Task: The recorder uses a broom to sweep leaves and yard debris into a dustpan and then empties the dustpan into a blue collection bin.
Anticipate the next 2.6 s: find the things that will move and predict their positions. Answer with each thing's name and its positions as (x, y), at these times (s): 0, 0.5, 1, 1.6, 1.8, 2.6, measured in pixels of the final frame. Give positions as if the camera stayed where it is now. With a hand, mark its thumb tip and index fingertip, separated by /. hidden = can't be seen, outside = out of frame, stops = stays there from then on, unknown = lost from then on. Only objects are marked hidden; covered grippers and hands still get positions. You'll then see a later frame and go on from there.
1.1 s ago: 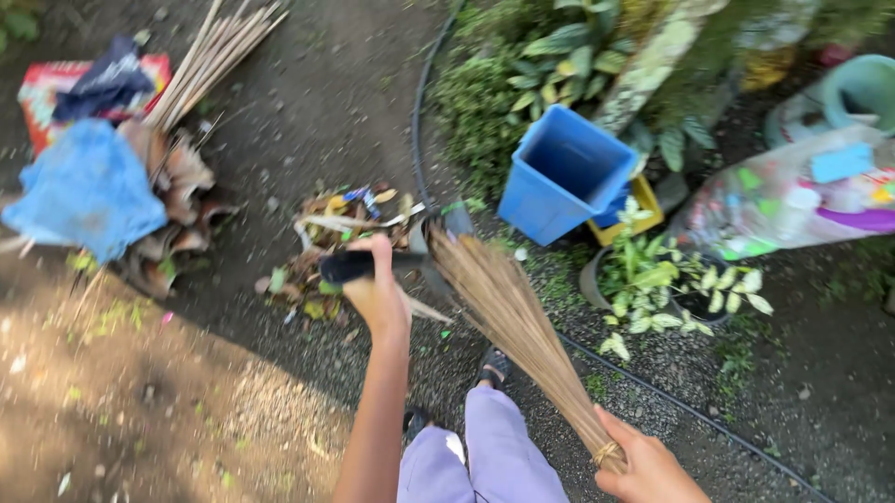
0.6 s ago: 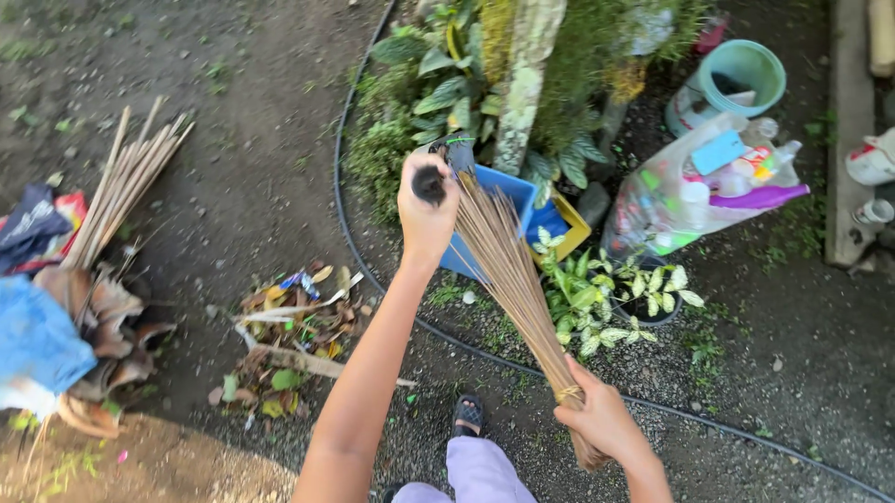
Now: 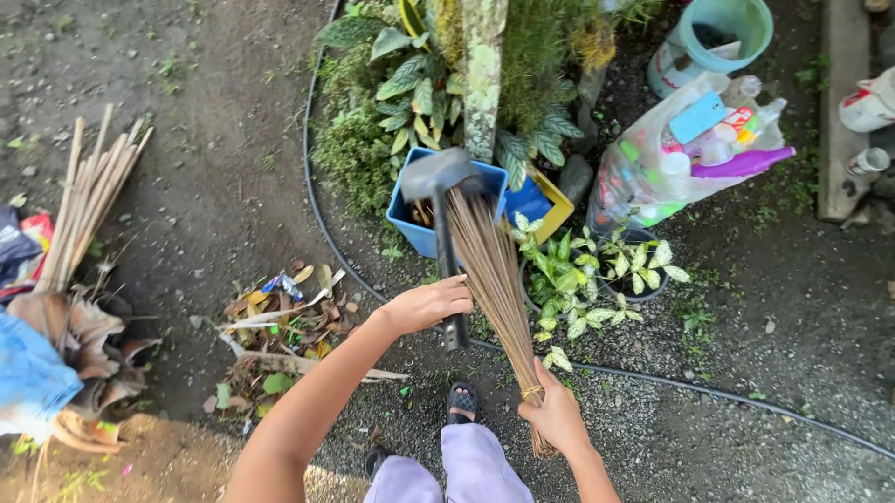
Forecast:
brown stick broom: (503, 307) (501, 317) (373, 361) (289, 434) (266, 402) (224, 395)
dark gray long-handled dustpan: (442, 189) (398, 149) (168, 355) outside outside (136, 464)
pile of leaves and yard debris: (284, 340) (284, 340) (284, 340) (284, 340) (284, 340) (265, 354)
left hand: (450, 317)/(465, 310) (429, 305)/(437, 303) (214, 393)/(197, 397) outside outside outside
right hand: (524, 409)/(540, 357) (514, 424)/(536, 375) (432, 448)/(428, 410) (321, 480)/(337, 468) (294, 452)/(301, 418) (252, 431)/(250, 407)

